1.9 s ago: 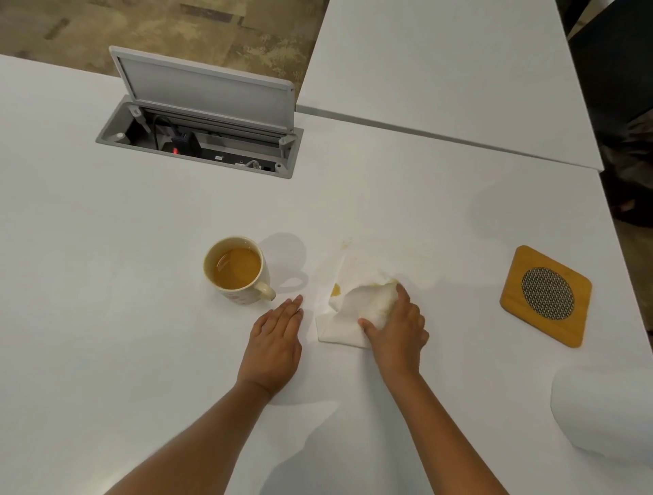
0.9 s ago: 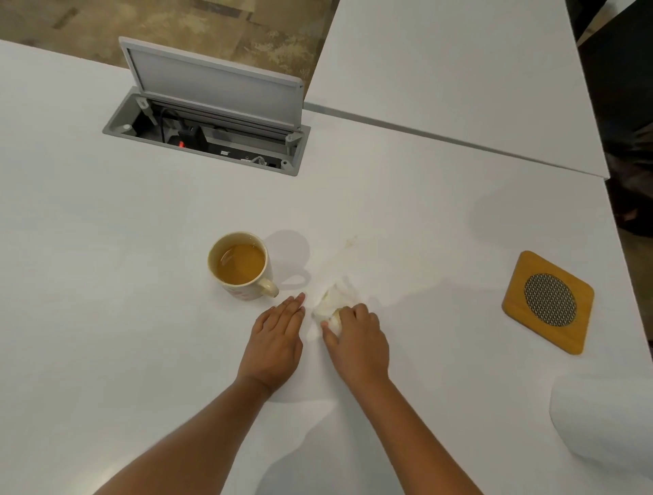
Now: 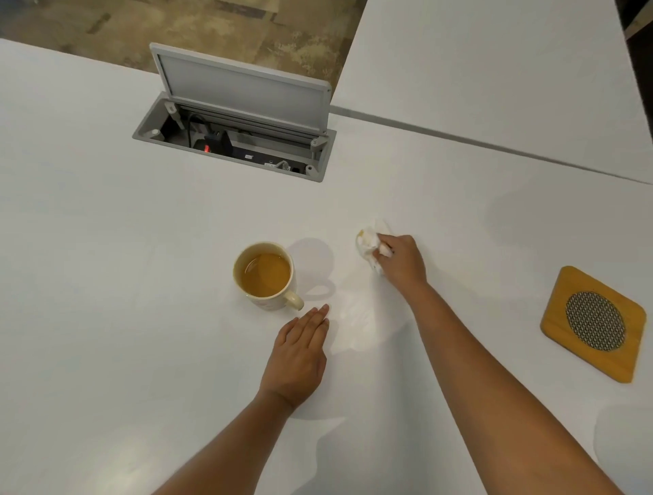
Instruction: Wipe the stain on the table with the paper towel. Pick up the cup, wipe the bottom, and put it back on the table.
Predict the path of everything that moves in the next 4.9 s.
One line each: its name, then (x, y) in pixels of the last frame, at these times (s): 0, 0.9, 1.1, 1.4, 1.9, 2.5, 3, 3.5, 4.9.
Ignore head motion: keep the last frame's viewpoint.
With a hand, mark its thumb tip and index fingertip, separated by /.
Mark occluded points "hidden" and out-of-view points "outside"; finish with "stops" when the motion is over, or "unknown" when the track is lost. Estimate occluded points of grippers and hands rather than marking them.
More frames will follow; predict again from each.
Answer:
crumpled white paper towel: (372, 245) (408, 309) (372, 295) (341, 327) (439, 330) (373, 335) (401, 330) (453, 374) (391, 376)
left hand: (316, 349)/(325, 322) (315, 347)/(322, 322) (332, 342)/(323, 307) (336, 342)/(322, 312) (321, 341)/(321, 309) (318, 349)/(321, 318) (313, 346)/(316, 313) (301, 309)/(297, 303) (266, 298)/(271, 287)
right hand: (376, 251)/(373, 241) (407, 326)/(416, 305) (373, 315)/(371, 287) (352, 331)/(333, 314) (432, 348)/(447, 338) (367, 349)/(383, 339) (397, 323)/(392, 323) (453, 365)/(441, 358) (397, 381)/(398, 382)

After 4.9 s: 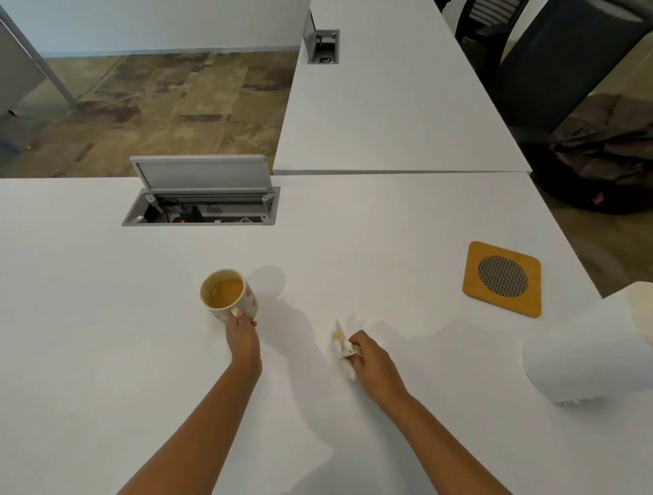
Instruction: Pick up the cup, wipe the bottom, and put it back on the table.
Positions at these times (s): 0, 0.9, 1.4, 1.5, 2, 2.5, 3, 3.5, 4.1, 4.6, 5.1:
crumpled white paper towel: (345, 349) (382, 336) (356, 307) (352, 319) (360, 319) (369, 318) (380, 317) (358, 330) (371, 332) (375, 325) (384, 325)
white mug with red hearts: (229, 296) (239, 284) (306, 283) (322, 289) (343, 302) (351, 300) (345, 281) (349, 261) (347, 267) (347, 288) (361, 294)
left hand: (238, 311)/(243, 306) (221, 309)/(227, 321) (278, 295)/(288, 315) (291, 297)/(303, 328) (311, 298)/(326, 339) (313, 295)/(325, 335) (310, 277)/(334, 317) (316, 265)/(339, 298) (310, 269)/(332, 310) (311, 288)/(324, 331) (323, 291)/(346, 336)
right hand: (351, 352)/(351, 352) (382, 336)/(377, 329) (350, 307)/(345, 296) (343, 307)/(335, 294) (345, 311)/(332, 299) (360, 305)/(347, 292) (378, 319)/(363, 289) (348, 337)/(342, 313) (371, 318)/(365, 320) (377, 303)/(362, 294) (380, 300)/(361, 290)

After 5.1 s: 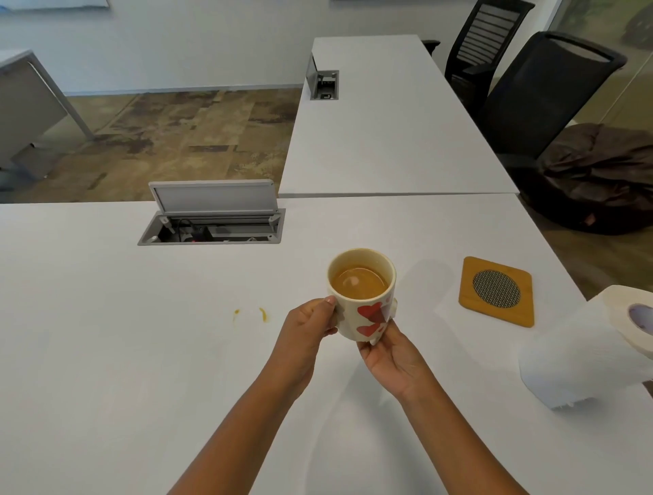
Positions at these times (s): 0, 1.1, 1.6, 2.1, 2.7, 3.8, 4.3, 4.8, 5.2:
crumpled white paper towel: (384, 329) (363, 355) (396, 324) (387, 342) (373, 341) (304, 315) (300, 299) (230, 329) (322, 303)
white mug with red hearts: (361, 294) (355, 295) (325, 295) (323, 300) (340, 309) (186, 296) (176, 286) (180, 279) (193, 275)
left hand: (328, 292)/(348, 328) (316, 290)/(336, 325) (288, 297)/(294, 331) (286, 303)/(291, 336) (302, 311)/(314, 349) (157, 309)/(164, 326) (151, 299)/(156, 310) (155, 298)/(162, 304) (166, 290)/(178, 294)
right hand: (380, 305)/(362, 297) (361, 340)/(343, 337) (398, 321)/(386, 312) (380, 343)/(375, 333) (357, 337)/(363, 309) (307, 305)/(305, 305) (290, 313)/(303, 294) (217, 345)/(203, 329) (298, 316)/(309, 296)

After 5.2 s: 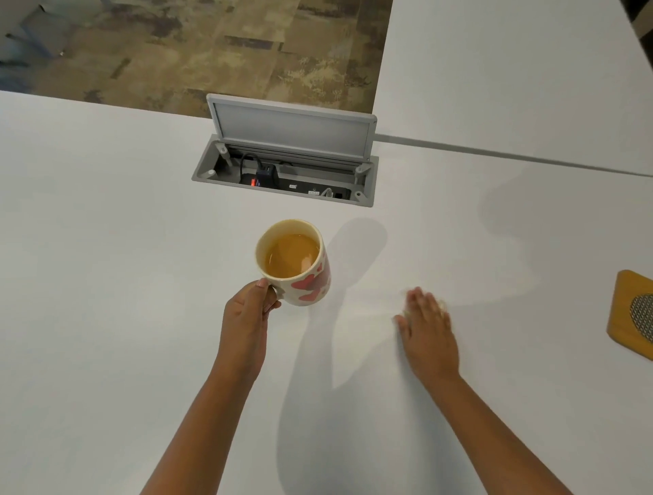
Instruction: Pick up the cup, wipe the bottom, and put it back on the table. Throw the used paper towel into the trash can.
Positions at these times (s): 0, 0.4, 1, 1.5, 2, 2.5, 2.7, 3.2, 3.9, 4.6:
crumpled white paper towel: (433, 305) (345, 331) (516, 334) (514, 363) (375, 334) (516, 345) (543, 374) (457, 363) (437, 370) outside
white mug with red hearts: (294, 262) (322, 272) (328, 268) (319, 279) (320, 283) (314, 278) stops
left hand: (258, 278)/(283, 298) (294, 284)/(299, 305) (309, 285)/(313, 297) (299, 294)/(308, 311) (297, 298)/(304, 308) (380, 366)/(381, 344) (391, 364)/(392, 332) (385, 368)/(389, 339) (446, 375)/(427, 357) outside
right hand: (400, 316)/(412, 290) (313, 361)/(320, 344) (498, 338)/(507, 322) (490, 367)/(512, 347) (374, 357)/(360, 320) (537, 367)/(511, 333) (547, 402)/(542, 362) (461, 392)/(456, 356) (446, 362)/(437, 355) outside

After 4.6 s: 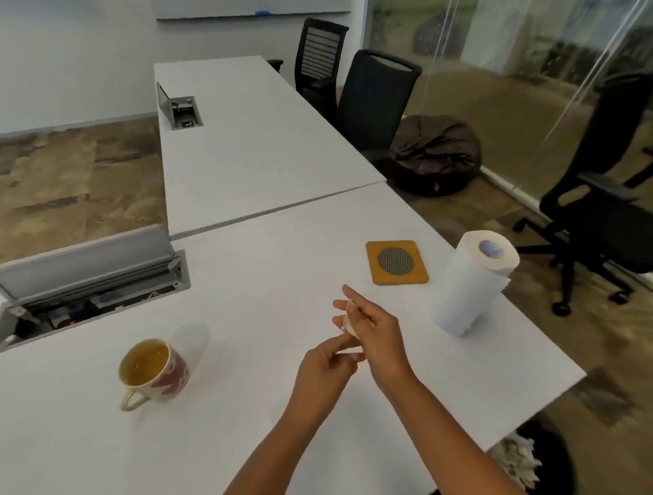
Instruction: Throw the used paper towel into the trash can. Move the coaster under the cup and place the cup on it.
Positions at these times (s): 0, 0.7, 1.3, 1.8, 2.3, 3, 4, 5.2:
crumpled white paper towel: (350, 322) (545, 395) outside hidden hidden hidden hidden hidden
square wooden coaster with mesh center: (396, 261) (396, 261) (396, 261) (396, 261) (396, 261) (396, 261) (344, 282) (265, 344)
left hand: (353, 356)/(370, 338) (570, 375)/(615, 360) outside (539, 390)/(535, 374) (423, 305)/(415, 297) (384, 267)/(371, 268) (339, 306)/(330, 298) (246, 372)/(244, 366)
right hand: (349, 303)/(342, 284) (619, 331)/(586, 362) outside outside (499, 327)/(492, 314) (406, 266)/(422, 257) (368, 293)/(365, 277) (288, 366)/(290, 347)

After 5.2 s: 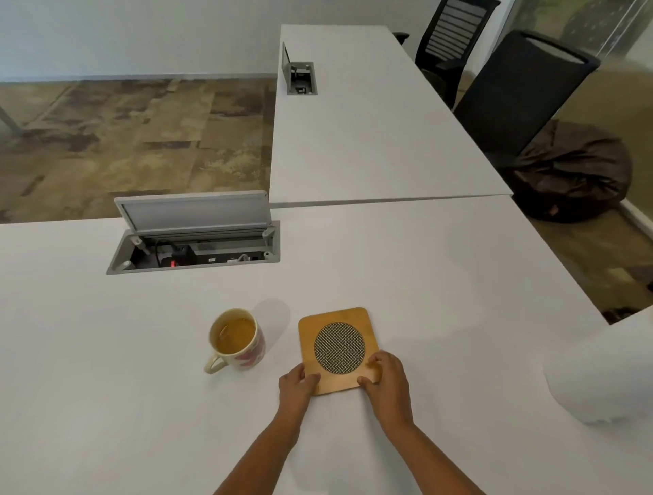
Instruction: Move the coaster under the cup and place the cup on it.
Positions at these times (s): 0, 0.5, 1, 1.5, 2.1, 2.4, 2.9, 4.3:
white mug with red hearts: (237, 339) (237, 339) (237, 339) (240, 341) (283, 323) (324, 325) (339, 333) (339, 339)
left hand: (317, 375)/(315, 365) (299, 380)/(290, 369) (234, 389)/(210, 376) (215, 368)/(209, 361) (254, 337)/(259, 346) (298, 333)/(300, 342) (317, 339)/(319, 347) (307, 344)/(310, 338)
right hand: (360, 381)/(367, 363) (349, 378)/(370, 340) (262, 354)/(256, 303) (237, 363)/(210, 306) (278, 347)/(258, 289) (319, 345)/(305, 286) (336, 353)/(327, 295) (342, 366)/(347, 315)

